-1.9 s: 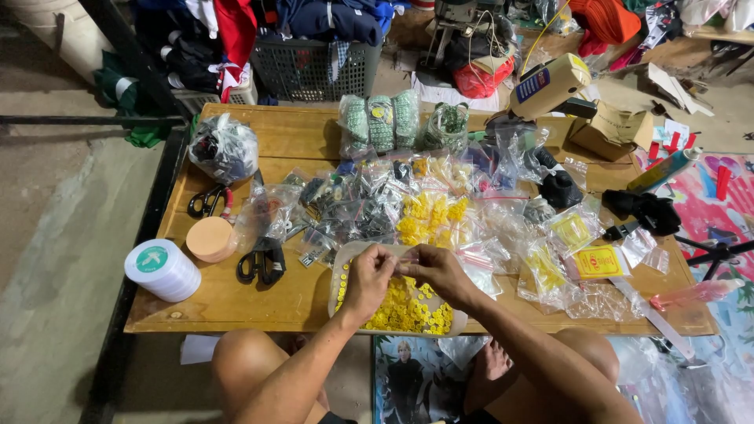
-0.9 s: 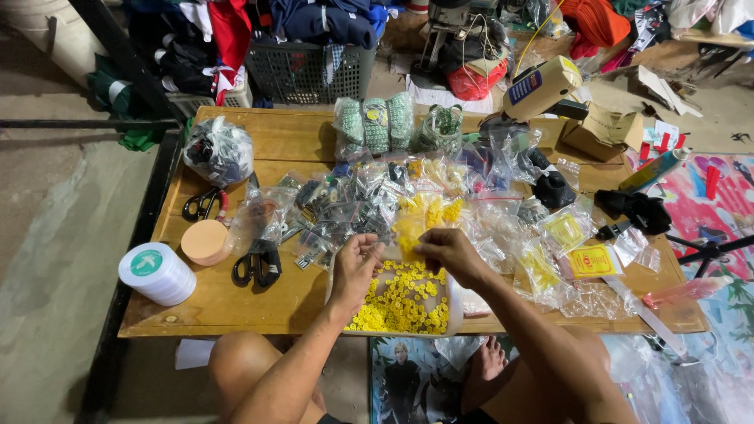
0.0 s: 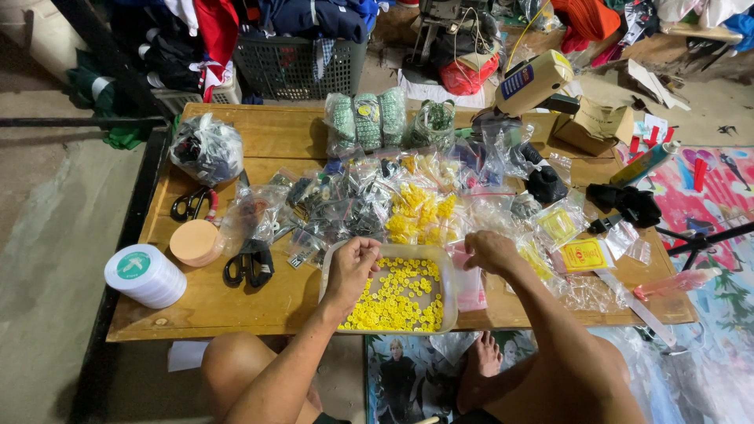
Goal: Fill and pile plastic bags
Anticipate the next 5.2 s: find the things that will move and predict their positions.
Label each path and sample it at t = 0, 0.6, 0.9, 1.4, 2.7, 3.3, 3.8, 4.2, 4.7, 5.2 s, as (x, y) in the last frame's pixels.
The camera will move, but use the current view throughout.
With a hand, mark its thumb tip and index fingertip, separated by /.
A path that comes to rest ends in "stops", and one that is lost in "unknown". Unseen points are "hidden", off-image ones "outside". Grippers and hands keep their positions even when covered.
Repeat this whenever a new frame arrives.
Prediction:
small clear zip bag: hidden hidden hidden (463, 244) (397, 288) (392, 281) (394, 292) (390, 290) (398, 281) (397, 281)
left hand: (376, 249)/(380, 247) (376, 251)/(381, 250) (384, 254)/(388, 251) (380, 255)/(387, 256) (395, 258)/(403, 260) (408, 265)/(390, 269) (410, 276)/(392, 272) (401, 269)/(392, 265) (396, 283)/(412, 257) (415, 278)/(410, 270)
right hand: (464, 270)/(468, 255) (456, 212)/(456, 209) (433, 226)/(434, 228) (447, 231)/(449, 227) (399, 270)/(399, 273) (403, 270)/(398, 257) (403, 278)/(406, 274) (397, 279)/(401, 279) (404, 268)/(397, 267) (399, 271)/(392, 270)

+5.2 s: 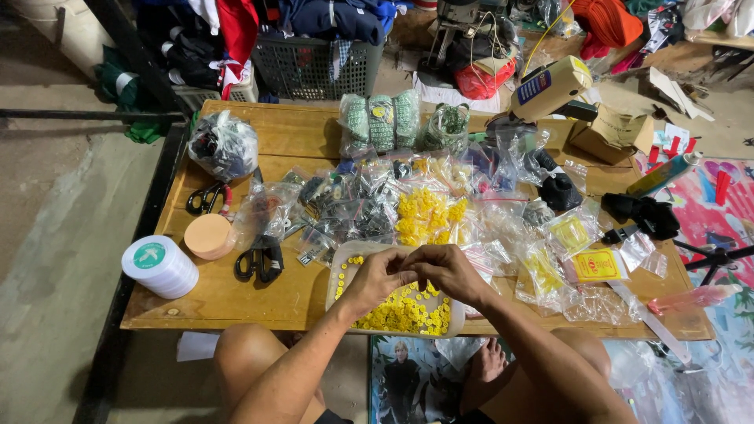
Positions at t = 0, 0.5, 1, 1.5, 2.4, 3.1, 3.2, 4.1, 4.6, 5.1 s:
small clear zip bag: (406, 278) (399, 268) (375, 254) (374, 251) (397, 271) (404, 277) (404, 276) (385, 261) (386, 263) (400, 269)
left hand: (424, 276)/(420, 268) (420, 265)/(411, 254) (387, 247)/(384, 246) (387, 247)/(384, 240) (413, 275)/(402, 260) (423, 286)/(409, 265) (423, 285)/(408, 264) (401, 267)/(389, 253) (402, 269)/(393, 254) (415, 279)/(402, 260)
right hand: (409, 268)/(402, 268) (409, 258)/(403, 260) (405, 318)/(386, 288) (417, 301)/(405, 290) (426, 263)/(422, 255) (413, 265)/(409, 262) (414, 267)/(413, 265) (405, 307)/(398, 301) (400, 305)/(396, 306) (411, 260)/(408, 253)

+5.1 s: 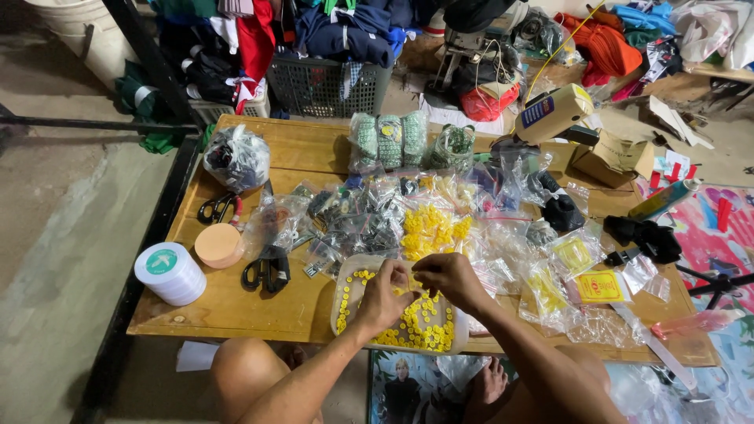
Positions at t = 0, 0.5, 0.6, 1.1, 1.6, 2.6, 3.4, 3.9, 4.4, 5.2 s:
small clear zip bag: (405, 286) (406, 289) (405, 289) (389, 272) (388, 273) (403, 286) (395, 275) (404, 285) (406, 284) (407, 290)
left hand: (420, 296)/(407, 277) (422, 299)/(411, 278) (424, 299)/(413, 279) (403, 276)/(393, 263) (401, 278)/(393, 262) (417, 298)/(409, 275) (409, 286)/(400, 264) (418, 297)/(412, 275) (421, 289)/(411, 273) (420, 301)/(411, 283)
right hand: (416, 277)/(413, 270) (416, 280)/(406, 269) (413, 281)/(401, 262) (426, 292)/(418, 283) (394, 317)/(400, 328) (417, 282)/(413, 274) (420, 318)/(418, 317) (418, 278)/(410, 276) (414, 276)/(418, 273) (475, 394)/(449, 366)

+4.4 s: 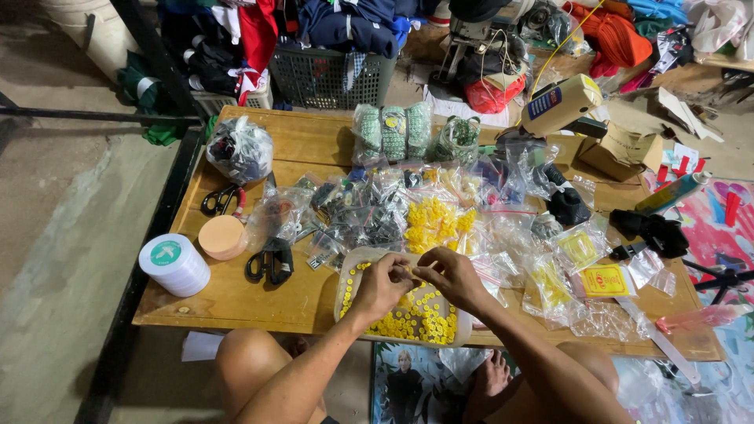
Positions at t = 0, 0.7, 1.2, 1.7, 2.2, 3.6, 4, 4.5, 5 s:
small clear zip bag: (408, 278) (409, 284) (411, 283) (410, 280) (404, 273) (411, 285) (415, 281) (415, 274) (449, 237)
left hand: (422, 283)/(413, 267) (421, 295)/(413, 277) (421, 297)/(415, 279) (420, 292)/(413, 274) (415, 286)/(404, 270) (419, 278)/(419, 282) (416, 268)/(413, 273) (423, 279)/(412, 275) (402, 269)/(403, 269)
right hand: (416, 271)/(420, 267) (477, 393)/(450, 363) unknown

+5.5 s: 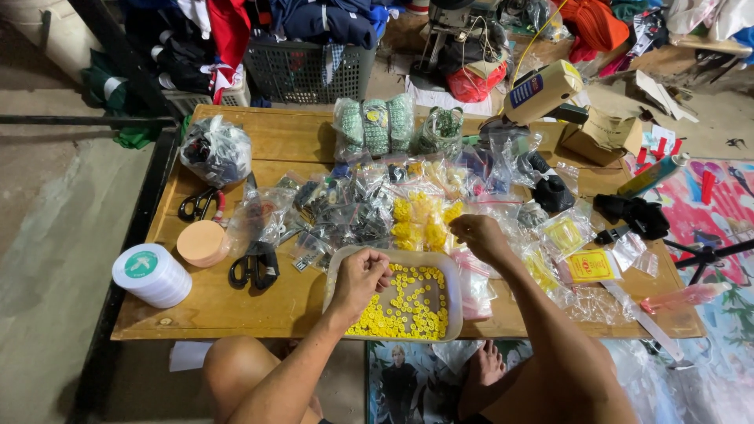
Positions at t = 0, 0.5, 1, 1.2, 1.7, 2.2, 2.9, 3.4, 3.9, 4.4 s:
small clear zip bag: hidden hidden (480, 257) (450, 247) (407, 270) (403, 292) (396, 292) (399, 289) (393, 305) (398, 286)
left hand: (386, 263)/(390, 262) (386, 262)/(390, 262) (383, 261)/(388, 261) (403, 272)/(400, 263) (406, 281)/(404, 286) (404, 274)/(406, 273) (409, 277)/(397, 276) (411, 281)/(395, 275) (417, 286)/(404, 266) (425, 294)/(411, 267)
right hand: (451, 229)/(449, 224) (470, 282)/(472, 263) (479, 246)/(479, 247) (455, 255)/(454, 239) (413, 271)/(412, 252) (402, 281)/(404, 269) (402, 281)/(406, 279) (404, 280)/(401, 280) (404, 281)/(396, 282) (399, 277)/(396, 288)

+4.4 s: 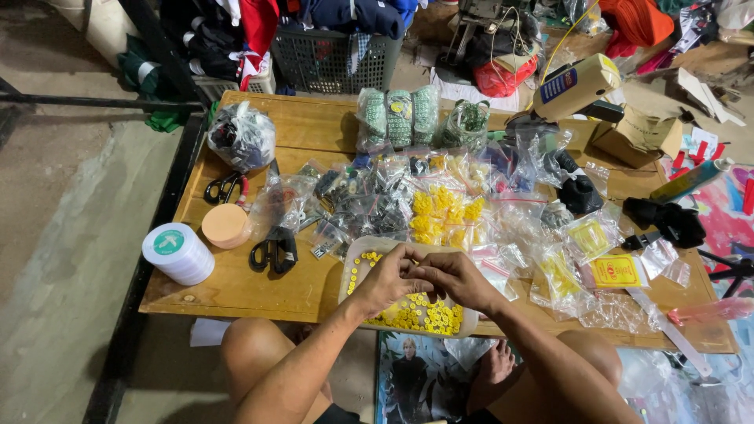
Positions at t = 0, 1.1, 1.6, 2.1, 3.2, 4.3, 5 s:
small clear zip bag: (413, 280) (397, 263) (399, 264) (398, 261) (408, 271) (395, 260) (400, 262)
left hand: (442, 290)/(428, 262) (418, 266)/(408, 249) (421, 268)/(412, 252) (419, 271)/(411, 251) (425, 284)/(417, 262) (413, 270)/(400, 251) (417, 278)/(406, 255)
right hand: (415, 271)/(412, 282) (416, 314)/(411, 313) (419, 319)/(409, 319) (411, 325)/(402, 319) (429, 271)/(424, 263) (426, 305)/(417, 286) (427, 316)/(420, 320)

